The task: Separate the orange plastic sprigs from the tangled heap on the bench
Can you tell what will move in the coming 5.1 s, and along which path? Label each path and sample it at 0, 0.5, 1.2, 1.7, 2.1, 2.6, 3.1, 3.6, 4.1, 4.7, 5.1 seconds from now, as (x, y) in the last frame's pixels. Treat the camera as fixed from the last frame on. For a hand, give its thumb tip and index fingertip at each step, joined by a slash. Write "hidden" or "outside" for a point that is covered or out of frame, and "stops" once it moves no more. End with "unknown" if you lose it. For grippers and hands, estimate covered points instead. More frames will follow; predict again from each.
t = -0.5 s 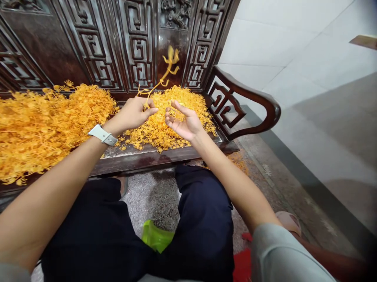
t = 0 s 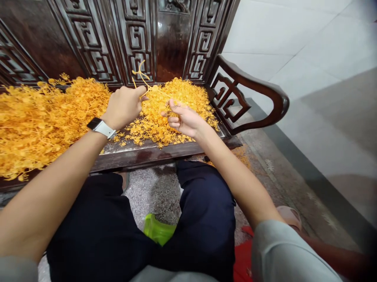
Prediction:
orange plastic sprig: (141, 77) (145, 77) (139, 75) (166, 99) (152, 76) (162, 75) (163, 78) (146, 79) (91, 64) (143, 45) (139, 45)
left hand: (143, 100)/(144, 102) (143, 97)/(146, 98) (140, 97)/(133, 100) (156, 117)/(149, 114) (154, 117)/(144, 116) (148, 111)/(141, 115) (149, 110)/(139, 115) (146, 109)/(137, 115) (106, 100)/(103, 107) (160, 88)/(149, 99) (158, 89)/(146, 102)
right hand: (165, 101)/(170, 106) (149, 106)/(159, 114) (169, 95)/(166, 95) (158, 107)/(156, 109) (163, 116)/(160, 113) (158, 120)/(149, 116) (162, 120)/(155, 111) (160, 116)/(167, 116) (180, 111)/(178, 114) (157, 88)/(150, 96) (167, 86)/(157, 99)

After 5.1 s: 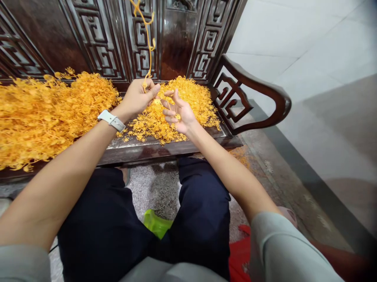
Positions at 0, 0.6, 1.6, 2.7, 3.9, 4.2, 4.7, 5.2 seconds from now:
orange plastic sprig: (148, 41) (134, 59) (152, 74) (138, 74) (104, 67) (119, 68) (124, 61) (135, 79)
left hand: (164, 85)/(151, 97) (157, 90)/(146, 100) (153, 108)/(149, 112) (134, 94)/(133, 96) (149, 83)/(147, 92) (141, 80)/(144, 83) (144, 49)/(143, 66) (156, 61)/(160, 74)
right hand: (173, 83)/(163, 95) (162, 89)/(156, 104) (161, 93)/(162, 111) (151, 130)/(172, 138) (162, 89)/(163, 99) (156, 132)/(157, 134) (187, 77)/(196, 74) (188, 85)/(170, 94)

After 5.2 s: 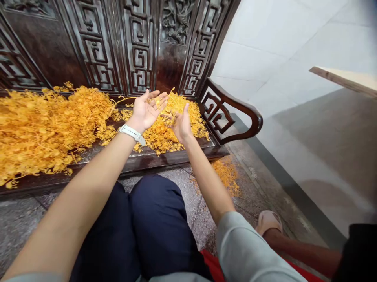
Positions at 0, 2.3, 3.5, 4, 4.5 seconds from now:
orange plastic sprig: (137, 98) hidden (123, 105) (131, 101) (118, 105)
right hand: (182, 104)/(166, 109) (149, 130)/(152, 134) (158, 122)/(155, 135) (156, 117)/(158, 118) (134, 200)/(132, 203)

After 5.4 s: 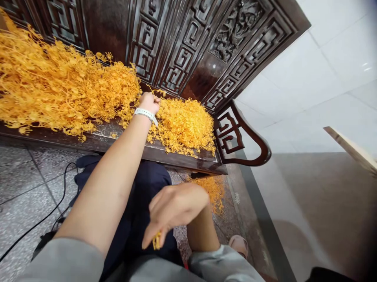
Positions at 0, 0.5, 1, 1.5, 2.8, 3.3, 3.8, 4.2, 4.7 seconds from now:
orange plastic sprig: (153, 92) (158, 83) (201, 91) (198, 83) hidden hidden hidden hidden hidden
left hand: (153, 92)/(147, 93) (172, 103)/(169, 97) (205, 118)/(208, 112) (200, 96)/(205, 103) unknown
right hand: (167, 223)/(161, 231) (194, 139)/(192, 139) (209, 139)/(203, 144) (283, 164)/(253, 167) unknown

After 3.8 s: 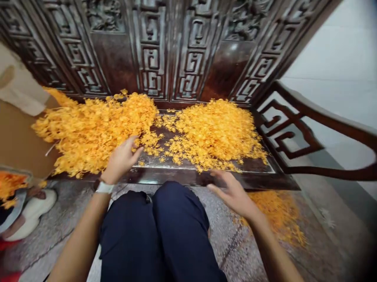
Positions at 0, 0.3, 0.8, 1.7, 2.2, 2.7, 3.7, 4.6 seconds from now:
orange plastic sprig: hidden hidden (151, 124) (180, 108) (240, 76) (363, 65) (240, 163) hidden
left hand: (140, 149)/(138, 141) (149, 143)/(145, 135) (155, 123)/(156, 122) (151, 121)/(138, 107) (149, 125)/(136, 112) unknown
right hand: (219, 187)/(213, 169) (176, 160)/(181, 147) (142, 127)/(142, 119) (175, 111)/(169, 116) (260, 69)/(239, 83) outside/(364, 77) (331, 171)/(311, 176) (260, 150)/(267, 144)

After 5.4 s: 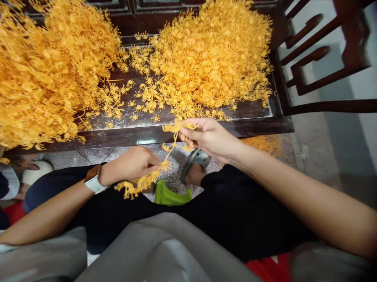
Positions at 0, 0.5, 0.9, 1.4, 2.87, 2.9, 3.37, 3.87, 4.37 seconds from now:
orange plastic sprig: (165, 159) (170, 140) (161, 148) (147, 146) (166, 134) (166, 133) (151, 138) (158, 143) (158, 138)
left hand: (161, 166)/(145, 171) (155, 151)/(136, 158) (153, 156)/(133, 164) (153, 154)/(136, 162) (165, 137)/(151, 155) (165, 137)/(151, 155) (145, 143)/(136, 158) (154, 149)/(149, 160) (158, 142)/(154, 153)
right hand: (176, 132)/(180, 135) (211, 107)/(215, 111) (253, 85)/(253, 87) (226, 112)/(221, 106) (191, 67)/(202, 94) (194, 62)/(205, 89) (273, 45)/(271, 68) (267, 16)/(238, 49) (159, 116)/(167, 142)

